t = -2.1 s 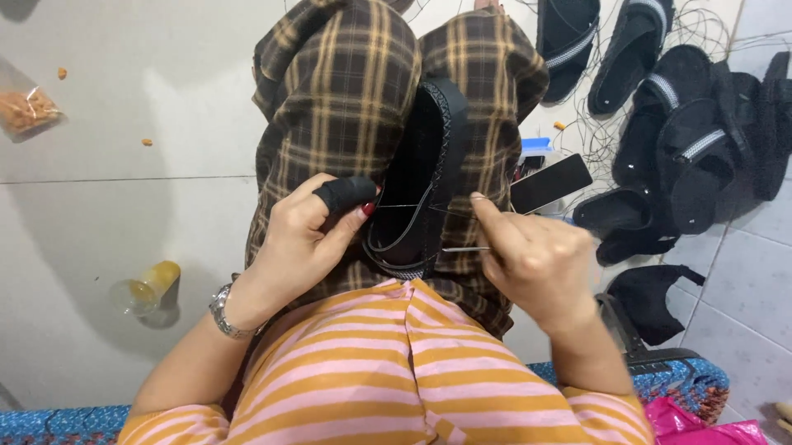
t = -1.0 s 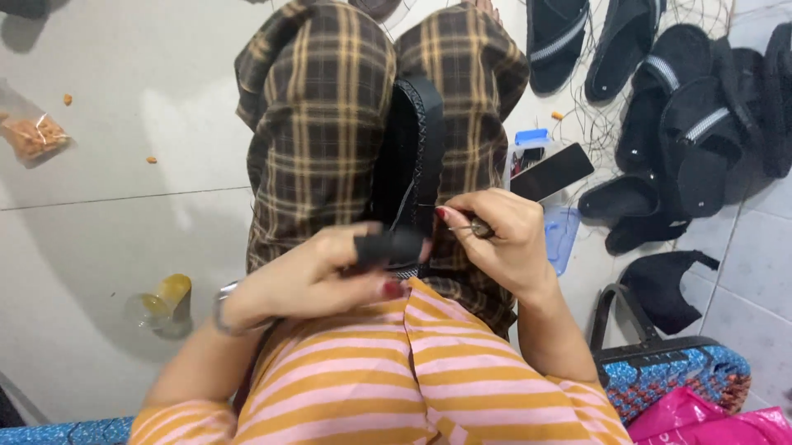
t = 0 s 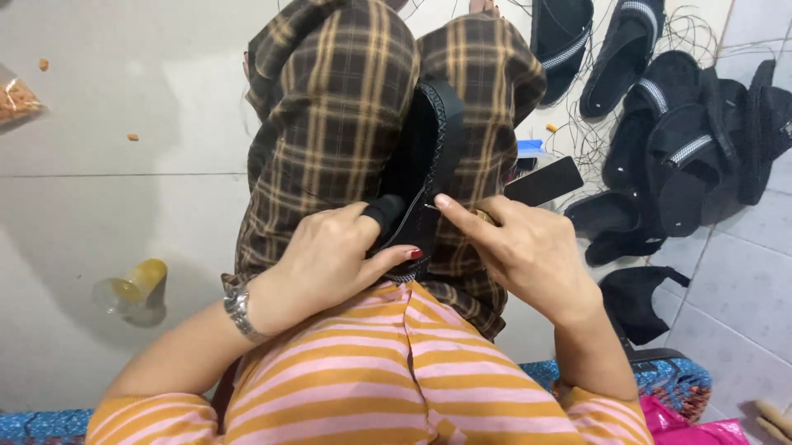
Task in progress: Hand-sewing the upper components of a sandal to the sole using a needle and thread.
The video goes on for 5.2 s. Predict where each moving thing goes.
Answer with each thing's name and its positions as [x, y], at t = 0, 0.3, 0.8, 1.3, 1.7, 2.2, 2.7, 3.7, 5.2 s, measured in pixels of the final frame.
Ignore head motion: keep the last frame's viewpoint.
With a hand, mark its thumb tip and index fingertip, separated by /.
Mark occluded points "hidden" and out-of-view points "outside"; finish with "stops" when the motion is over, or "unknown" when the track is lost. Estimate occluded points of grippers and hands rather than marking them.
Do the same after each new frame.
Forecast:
black sandal with stitched sole: [421, 176] [422, 169] [437, 162] [430, 166] [426, 165] [422, 172] [416, 169] [416, 169] [419, 163]
wooden-handled sewing awl: [478, 215] [477, 216] [474, 203] [466, 206] [446, 207] [442, 206] [518, 266] hidden [476, 201]
thin dark sewing thread: hidden hidden hidden hidden hidden [401, 203] [431, 215] [369, 184] hidden
left hand: [410, 250]/[379, 229] [417, 236]/[395, 235] [422, 233]/[402, 240] [411, 245]/[393, 237] [393, 243]/[359, 240] [384, 221]/[389, 202] [374, 232]/[353, 160] [202, 160]/[178, 126] [400, 235]/[386, 180]
right hand: [478, 232]/[441, 195] [486, 235]/[445, 187] [485, 215]/[447, 193] [471, 211]/[435, 202] [460, 217]/[446, 188] [458, 217]/[449, 199] [489, 275]/[494, 216] [713, 171]/[715, 150] [475, 217]/[442, 183]

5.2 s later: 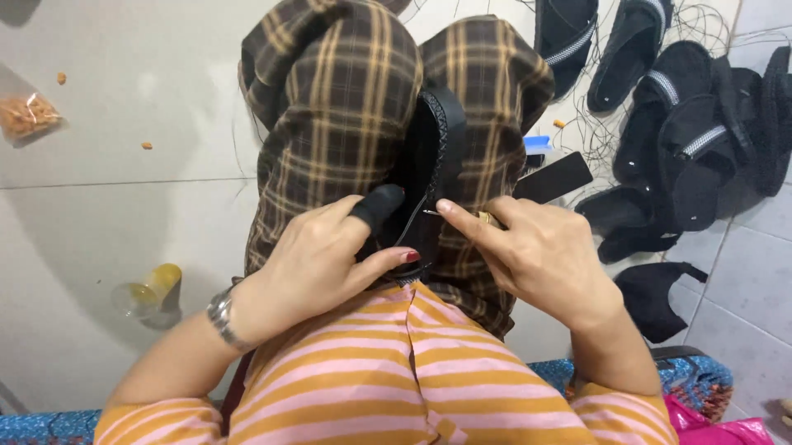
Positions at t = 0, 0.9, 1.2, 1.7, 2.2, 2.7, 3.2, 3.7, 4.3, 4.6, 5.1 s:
wooden-handled sewing awl: [480, 218] [436, 224] [430, 218] [470, 260] [490, 297] [450, 278] [469, 261] [474, 251] [481, 238] [450, 248] [452, 221]
thin dark sewing thread: hidden hidden [396, 209] [420, 221] [407, 215] [404, 209] [405, 213] [378, 197] [426, 216] [413, 215] [392, 211]
left hand: [405, 254]/[390, 199] [367, 260]/[367, 242] [380, 230]/[387, 212] [352, 205]/[358, 184] [375, 219]/[385, 202] [375, 218]/[387, 204] [381, 218]/[391, 202] [150, 165]/[134, 143] [392, 265]/[379, 246] [359, 260]/[307, 271] [370, 233]/[345, 199]
right hand: [480, 233]/[446, 201] [447, 246]/[441, 215] [443, 232]/[434, 217] [452, 261]/[460, 241] [463, 287]/[462, 292] [441, 255]/[438, 257] [480, 250]/[464, 223] unknown

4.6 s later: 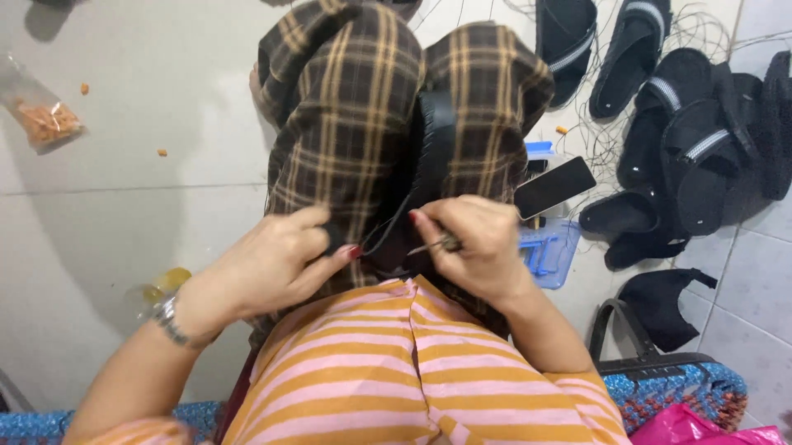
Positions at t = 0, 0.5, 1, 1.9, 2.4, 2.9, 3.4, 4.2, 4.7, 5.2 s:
black sandal with stitched sole: [413, 183] [412, 181] [426, 177] [460, 165] [453, 163] [422, 182] [427, 189] [408, 177] [408, 177] [417, 174]
wooden-handled sewing awl: [445, 244] [447, 216] [473, 217] [479, 217] [455, 208] [430, 211] [490, 216] [587, 224] [482, 223] [505, 206]
thin dark sewing thread: [408, 210] [387, 207] hidden hidden hidden hidden hidden hidden [431, 201] [442, 196]
left hand: [355, 256]/[304, 267] [366, 228]/[341, 194] [414, 241]/[384, 246] [438, 233]/[425, 244] [422, 231]/[406, 238] [376, 262]/[393, 241] [382, 227]/[394, 199] [318, 190]/[310, 176] [371, 213]/[353, 204] [403, 220]/[356, 222]
right hand: [420, 214]/[421, 220] [472, 235]/[442, 198] [475, 236]/[438, 195] [497, 233]/[461, 200] [469, 227]/[443, 200] [458, 238]/[440, 209] [545, 290]/[493, 233] [592, 176]/[576, 169] [462, 210]/[464, 189] [467, 187]/[470, 198]

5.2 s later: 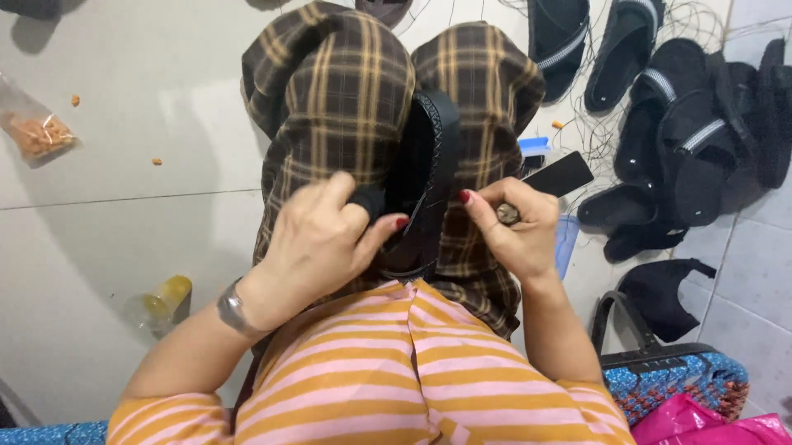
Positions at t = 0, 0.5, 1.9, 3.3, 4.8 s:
wooden-handled sewing awl: [506, 214] [469, 218] [435, 211] hidden [478, 213]
thin dark sewing thread: [443, 205] [379, 202] [403, 205] [389, 200] hidden
left hand: [404, 230]/[358, 233] [244, 154]/[215, 128] [393, 223]/[397, 213] [231, 165]/[222, 151] [419, 244]/[388, 215]
right hand: [468, 195]/[472, 206] [467, 235]/[431, 201] [453, 227]/[443, 206] [777, 203]/[762, 205] [479, 230]/[440, 192]

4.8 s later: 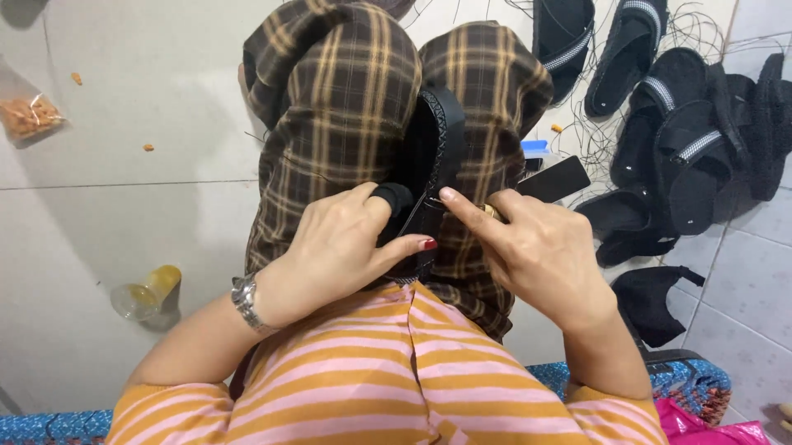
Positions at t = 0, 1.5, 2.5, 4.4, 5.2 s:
wooden-handled sewing awl: [485, 211] hidden [440, 197] hidden [486, 242]
thin dark sewing thread: hidden [409, 205] hidden [436, 204] [413, 188]
left hand: [424, 240]/[392, 210] [384, 215]/[394, 197] [412, 228]/[394, 224] [238, 135]/[218, 110] [371, 205]/[368, 197]
right hand: [485, 228]/[448, 188] [537, 265]/[492, 203] [466, 227]/[455, 190] [723, 192]/[739, 138] [451, 236]/[455, 227]

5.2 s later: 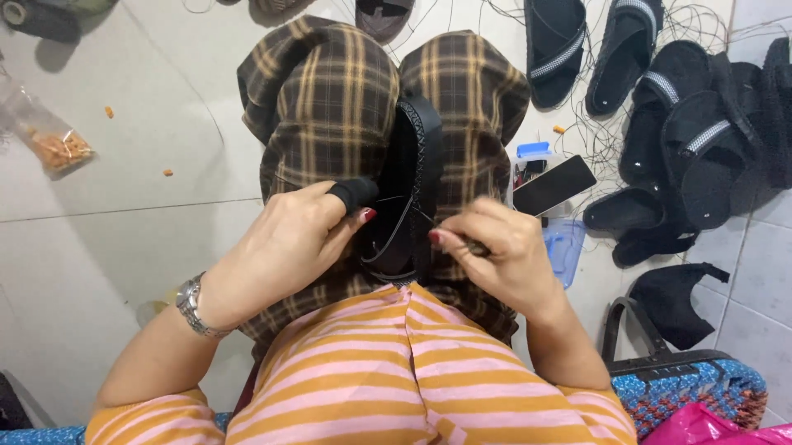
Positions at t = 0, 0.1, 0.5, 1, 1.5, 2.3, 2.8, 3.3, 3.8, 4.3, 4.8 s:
black sandal with stitched sole: [405, 190] [405, 190] [405, 190] [431, 184] [486, 173] [413, 179] [413, 174] [420, 181] [427, 194] [415, 197] [424, 171]
wooden-handled sewing awl: [473, 246] [478, 254] [519, 200] [481, 154] [591, 150] [491, 239] [466, 205] [462, 208] [462, 207] [445, 200] [444, 202]
thin dark sewing thread: [398, 198] [394, 197] hidden hidden hidden hidden [245, 189] [324, 198] [411, 207] [403, 207] [408, 191]
left hand: [358, 216]/[355, 208] [359, 215]/[339, 220] [389, 177]/[404, 194] [369, 206]/[372, 176] [396, 227]/[386, 186] [369, 236]/[388, 211] [109, 130]/[85, 96] [429, 180]/[415, 127] [458, 176]/[436, 115] [453, 176]/[429, 114] [382, 222]/[372, 220]
right hand: [439, 242]/[442, 233] [441, 262]/[441, 261] [476, 188]/[477, 202] [457, 151]/[478, 87] [543, 147]/[569, 85] [452, 237]/[452, 208] [478, 239]/[447, 195] [473, 230]/[442, 193] [475, 240]/[459, 197] [460, 233]/[451, 205] [452, 222]/[455, 200]

